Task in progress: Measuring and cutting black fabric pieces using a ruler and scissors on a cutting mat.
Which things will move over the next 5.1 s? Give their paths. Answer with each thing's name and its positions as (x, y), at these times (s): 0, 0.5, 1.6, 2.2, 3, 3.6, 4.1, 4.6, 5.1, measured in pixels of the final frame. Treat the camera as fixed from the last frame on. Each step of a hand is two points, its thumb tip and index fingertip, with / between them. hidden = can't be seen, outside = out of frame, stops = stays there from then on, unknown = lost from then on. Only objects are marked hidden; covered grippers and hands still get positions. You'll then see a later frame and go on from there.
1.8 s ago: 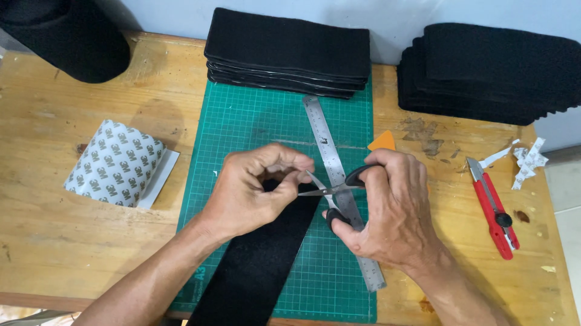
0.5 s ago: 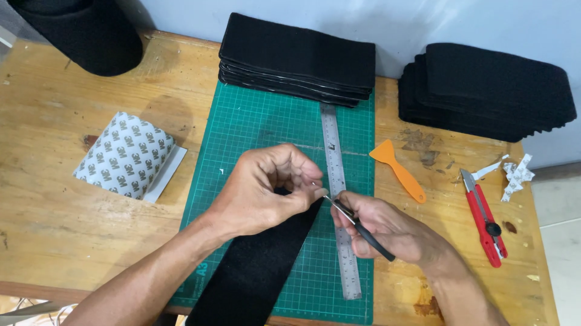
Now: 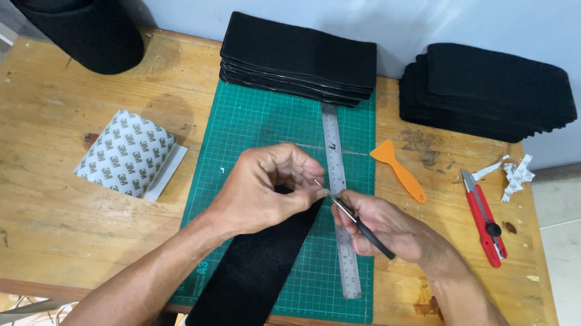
black-handled scissors: (352, 217) (349, 218) (346, 189) (359, 184) (353, 197) (340, 201) stops
black rectangular fabric piece: (254, 261) (254, 261) (258, 253) (277, 249) (264, 231) (260, 235) stops
left hand: (325, 193)/(319, 178) (304, 163)/(313, 153) (300, 223)/(284, 180) (323, 217)/(320, 200) (311, 178)/(301, 161) (314, 184)/(298, 159) stops
right hand: (364, 233)/(337, 228) (353, 250)/(334, 224) (350, 212)/(365, 176) (341, 204)/(364, 176) (349, 219)/(372, 216) (338, 228)/(355, 220) (334, 231)/(355, 219) (331, 231)/(352, 224) (331, 227)/(360, 224)

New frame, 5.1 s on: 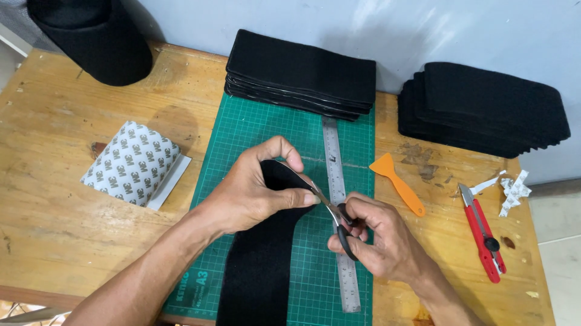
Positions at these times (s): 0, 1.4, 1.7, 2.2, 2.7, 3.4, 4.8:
black-handled scissors: (338, 217) (347, 216) (348, 208) (344, 196) (334, 203) (357, 187) (388, 182)
black rectangular fabric piece: (261, 246) (260, 247) (257, 248) (267, 247) (267, 247) (267, 247) (305, 261)
left hand: (314, 198)/(296, 174) (314, 198)/(296, 174) (310, 190)/(299, 168) (305, 164)/(302, 135) (318, 196)/(312, 156) (276, 133)/(283, 133) (328, 208)/(322, 202)
right hand: (330, 240)/(359, 237) (342, 240)/(355, 242) (342, 237)/(351, 224) (331, 224)/(370, 185) (331, 226)/(361, 192) (346, 208)/(390, 182) (357, 206)/(398, 183)

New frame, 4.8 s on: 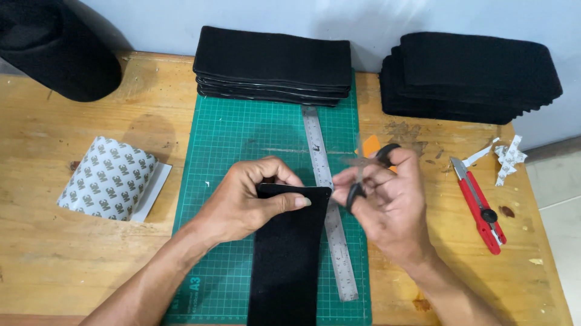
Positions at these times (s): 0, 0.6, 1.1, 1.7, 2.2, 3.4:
black-handled scissors: (366, 167) (352, 172) (375, 164) (355, 168) (361, 161) (343, 172)
black rectangular fabric piece: (287, 258) (288, 259) (288, 256) (299, 231) (307, 183) (271, 200)
left hand: (307, 201)/(300, 196) (310, 208)/(301, 203) (308, 205)/(301, 181) (269, 144)/(266, 162) (326, 235)/(341, 201) (272, 153)/(275, 146)
right hand: (337, 195)/(375, 167) (330, 199)/(360, 169) (345, 193)/(374, 162) (334, 196)/(348, 172) (343, 183)/(367, 164) (334, 198)/(349, 172)

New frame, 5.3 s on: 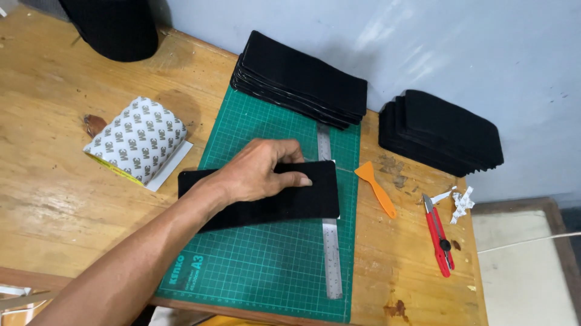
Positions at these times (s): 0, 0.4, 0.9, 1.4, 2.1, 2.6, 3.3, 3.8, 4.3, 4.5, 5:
black-handled scissors: hidden (359, 205) (310, 168) (321, 176) (323, 184) (323, 203) (324, 197) (311, 192) (317, 188) (320, 186) (314, 176)
orange plastic scraper: (375, 187) (375, 187) (375, 187) (374, 176) (378, 169) (342, 197) (386, 173) (355, 191) (362, 188) (354, 190) (345, 189)
left hand: (304, 184)/(303, 173) (326, 200)/(330, 181) (315, 169)/(323, 179) (323, 180)/(332, 185) (324, 189)/(319, 194) (328, 205)/(331, 209) (330, 202)/(327, 206) (311, 193)/(319, 190) (309, 187)/(315, 185) (312, 183)/(313, 188) (317, 178)/(315, 178)
right hand: outside/(416, 304) (339, 226)/(370, 207) (319, 207)/(328, 178) (375, 194)/(384, 177) (380, 180)/(372, 184) (344, 197)/(355, 209) (402, 176)/(389, 161) (371, 196)/(348, 180) (368, 194)/(356, 182) (358, 195)/(355, 186) (350, 196)/(348, 192)

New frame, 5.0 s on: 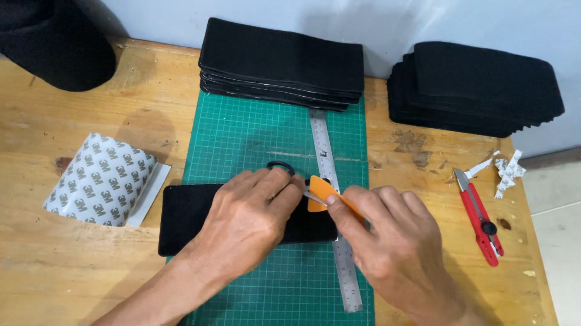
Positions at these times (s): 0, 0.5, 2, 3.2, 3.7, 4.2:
black-handled scissors: (295, 183) (293, 181) (305, 185) (310, 195) (313, 202) (320, 219)
orange plastic scraper: (330, 197) (332, 196) (372, 160) (383, 177) (390, 177) (381, 193)
left hand: (299, 185)/(297, 185) (299, 181)/(295, 187) (302, 185)/(304, 187) (312, 204)/(312, 205) (319, 211)/(319, 217) (327, 221)/(317, 239)
right hand: (339, 204)/(336, 199) (351, 204)/(341, 195) (385, 183)/(374, 159) (387, 180)/(367, 164) (366, 203)/(396, 146) (340, 205)/(358, 180)

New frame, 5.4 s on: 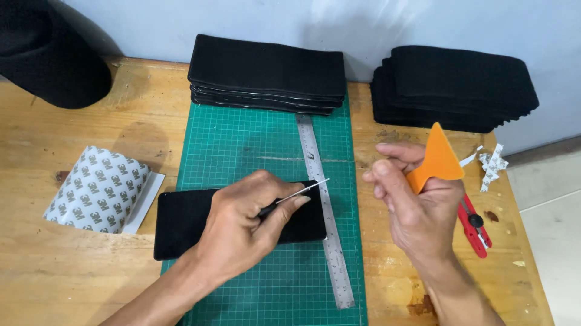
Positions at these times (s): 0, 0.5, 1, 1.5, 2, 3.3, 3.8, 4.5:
black-handled scissors: (286, 197) (301, 194) (299, 193) (298, 192) (299, 192) (290, 171) (286, 165) (293, 169)
orange plastic scraper: (432, 163) (378, 180) (374, 181) (355, 198) (354, 197) (411, 171) (358, 205) (333, 287)
left hand: (303, 203)/(304, 196) (297, 196)/(300, 188) (294, 194)/(297, 186) (298, 197)/(301, 190) (299, 198)/(301, 192) (300, 195)/(298, 163) (286, 183)/(289, 172) (284, 184)/(288, 177)
right hand: (379, 167)/(380, 151) (328, 191)/(336, 176) (338, 186)/(336, 175) (333, 193)/(350, 179) (337, 200)/(350, 180) (380, 167)/(368, 158) (353, 218)/(351, 202) (338, 303)/(322, 288)

